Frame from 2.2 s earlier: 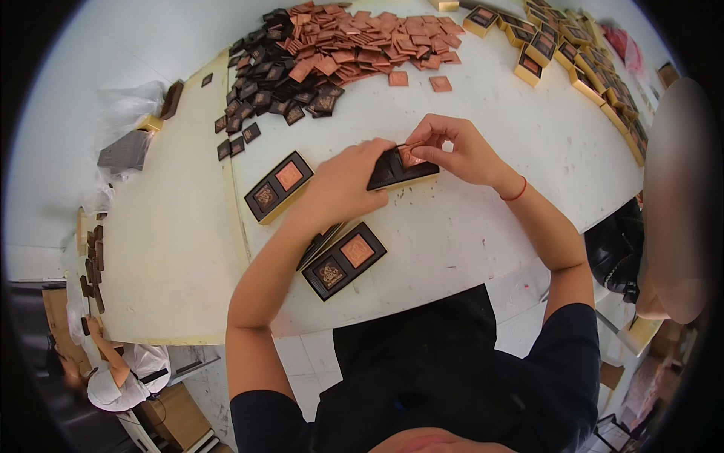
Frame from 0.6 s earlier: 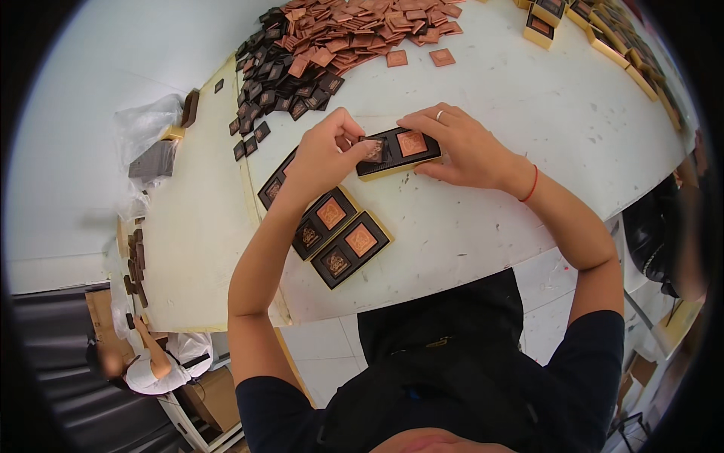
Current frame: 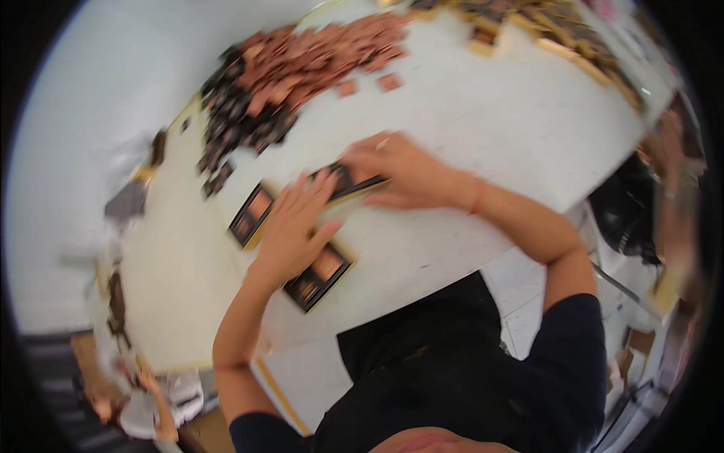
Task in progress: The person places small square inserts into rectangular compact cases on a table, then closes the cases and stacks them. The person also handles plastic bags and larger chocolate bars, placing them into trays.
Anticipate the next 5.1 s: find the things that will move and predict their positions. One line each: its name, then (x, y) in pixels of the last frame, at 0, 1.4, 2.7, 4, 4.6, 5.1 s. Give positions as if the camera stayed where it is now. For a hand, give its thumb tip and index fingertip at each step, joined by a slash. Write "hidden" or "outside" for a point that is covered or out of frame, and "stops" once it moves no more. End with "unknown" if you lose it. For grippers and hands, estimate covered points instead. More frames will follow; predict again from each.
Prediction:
gold box with two squares: (348, 179) (482, 64) stops
gold box with two squares: (252, 214) (396, 112) (417, 65) stops
gold box with two squares: hidden (393, 154) (443, 83) stops
gold box with two squares: (317, 275) (424, 184) (488, 123) stops
open gold box: (144, 173) (144, 173) (144, 173) (144, 187) (159, 180) (233, 222)
left hand: (334, 222)/(330, 178) (399, 205)/(376, 128) (192, 201)/(186, 199) (152, 190)/(143, 197) (189, 171)/(173, 173) (246, 239)/(219, 237)
right hand: (376, 197)/(349, 160) (403, 215)/(374, 161) (406, 172)/(389, 145) (399, 174)/(390, 148) (402, 165)/(396, 145) (398, 173)/(388, 151)

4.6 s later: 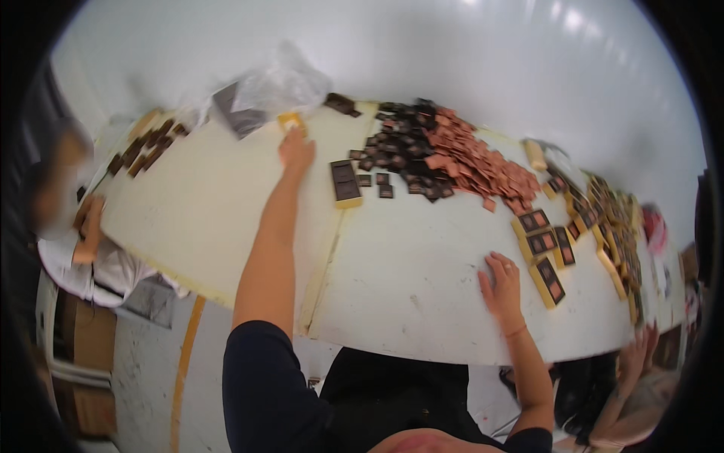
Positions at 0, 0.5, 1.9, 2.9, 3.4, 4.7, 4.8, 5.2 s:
open gold box: (292, 123) (371, 217) (391, 251) stops
open gold box: hidden hidden (257, 66) (410, 222) stops
brown plastic tray: (339, 103) (339, 103) (339, 103) (337, 103) (463, 258) stops
clear plastic bag: (283, 83) (283, 83) (283, 83) (283, 83) (283, 83) (433, 195) (465, 203) (486, 189)
stack of brown plastic trays: hidden hidden hidden hidden hidden (493, 282) (503, 280) (446, 167)
left hand: (316, 143)/(302, 131) (354, 236)/(338, 215) (264, 74)/(257, 76) (347, 108)/(340, 107) (431, 195)/(437, 173) (329, 96)/(319, 65) (362, 198)/(329, 113) (500, 250)/(541, 245)
right hand: (485, 275)/(492, 261) (482, 278)/(488, 261) (483, 283)/(488, 262) (479, 281)/(487, 262) (480, 277)/(487, 259) (530, 273)/(501, 253) (534, 274)/(510, 253) (541, 210)/(526, 203)

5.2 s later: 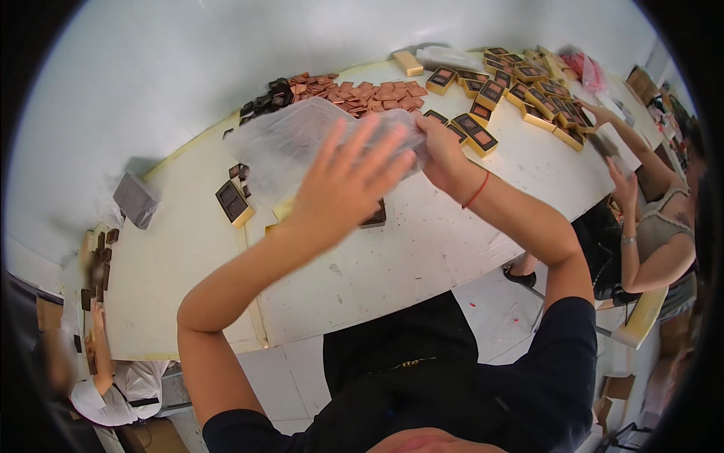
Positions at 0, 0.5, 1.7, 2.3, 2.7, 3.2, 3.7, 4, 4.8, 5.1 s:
clear plastic bag: (311, 142) (351, 96) (271, 107) (219, 419) (340, 393) (366, 430) outside outside hidden hidden
stack of brown plastic trays: (311, 130) (336, 105) (350, 177) stops
gold box with dark tray: hidden hidden hidden (349, 380) (349, 380) (349, 380) (349, 380) (356, 373) (307, 322) (295, 360)
left hand: (372, 184)/(405, 156) (323, 115)/(306, 102) unknown
right hand: (412, 115)/(393, 118) (346, 18)/(337, 33) (290, 31)/(286, 13) (418, 130)/(402, 136) (384, 112)/(371, 121) (367, 194)/(362, 186) (213, 347)/(181, 347) (200, 331)/(178, 326) (190, 329)/(169, 338) (200, 348)/(180, 350)

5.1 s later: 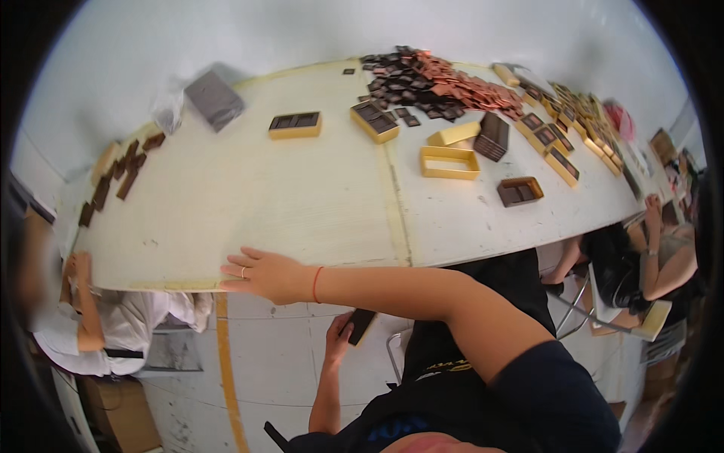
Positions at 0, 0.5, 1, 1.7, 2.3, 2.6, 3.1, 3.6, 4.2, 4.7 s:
open gold box: (455, 134) (455, 134) (449, 131) (477, 170) (483, 165) (483, 165) (483, 165) (475, 177) (458, 181) (459, 184)
stack of brown plastic trays: (492, 136) (492, 136) (492, 136) (496, 144) (405, 130) (402, 140) (345, 130) stops
gold box with dark tray: (360, 325) (422, 327) (540, 152) (551, 161) stops
brown plastic tray: hidden hidden hidden hidden (407, 105) (414, 115) (469, 130) (475, 168) (455, 172) (454, 173)
left hand: (352, 323)/(351, 313) (397, 335)/(395, 313) (441, 148)/(441, 134) (449, 179)/(445, 168) (413, 141)/(379, 113) (401, 147)/(374, 125) (436, 155)/(405, 103) (461, 193)/(468, 152) (455, 196)/(443, 151) (447, 195)/(437, 153)
right hand: (261, 285)/(231, 282) (446, 329)/(416, 305) (547, 168)/(549, 147) (495, 140)/(485, 130) (423, 133)/(424, 125) (419, 124)/(417, 121) (479, 135)/(484, 132) (489, 181)/(479, 147) (465, 184)/(449, 162) (464, 184)/(449, 163)

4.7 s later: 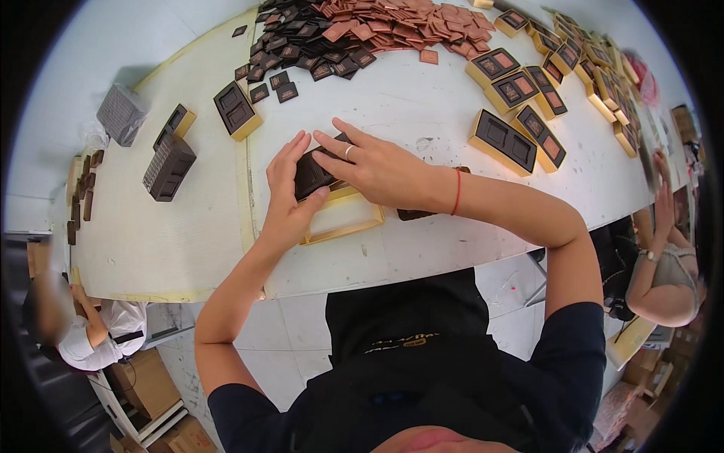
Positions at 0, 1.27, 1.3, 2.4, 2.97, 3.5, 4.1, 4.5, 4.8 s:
open gold box: (334, 183) (320, 176) stops
left hand: (325, 194)/(308, 139) (193, 160)/(162, 149) (186, 165)/(158, 153) (169, 160)/(165, 164) (328, 245)/(295, 186) (329, 240)/(305, 183) (323, 241)/(319, 214) stops
right hand: (351, 175)/(324, 151) (381, 181)/(365, 163) (382, 182)/(365, 165) (400, 207)/(380, 185) (371, 221)/(348, 205) (345, 237)/(311, 201) (364, 227)/(338, 206) (383, 216)/(369, 207) (403, 246)/(372, 206)

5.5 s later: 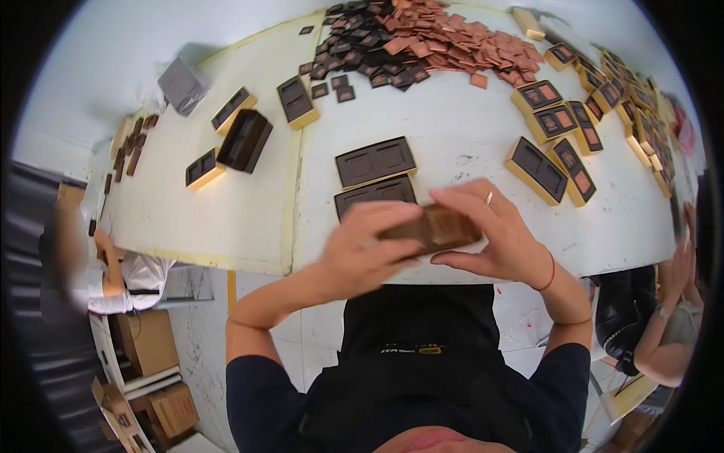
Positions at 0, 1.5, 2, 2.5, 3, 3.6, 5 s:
open gold box: (374, 162) (374, 162) (374, 162) (374, 162) (374, 162) (374, 162) (385, 182)
brown plastic tray: (432, 230) (230, 125) stops
brown plastic tray: (374, 161) (374, 161) (374, 161) (374, 161) (374, 161) (374, 161) (385, 181)
dark patterned square: hidden (396, 143) (375, 182) (374, 184) (377, 182) (377, 182) (383, 186)
copper square: hidden hidden hidden hidden (390, 42) (399, 128) (418, 181)
left hand: (400, 252)/(404, 233) (378, 108)/(378, 92) (407, 90)/(400, 67) (405, 59)/(399, 43) (390, 52)/(385, 41) (384, 127)/(386, 119) (385, 192)/(380, 173)
right hand: (443, 251)/(435, 196) (406, 132)/(402, 132) (387, 184)/(381, 180) (394, 196)/(377, 186) (430, 89)/(417, 83) (405, 119)/(399, 117) (416, 119)/(405, 103)

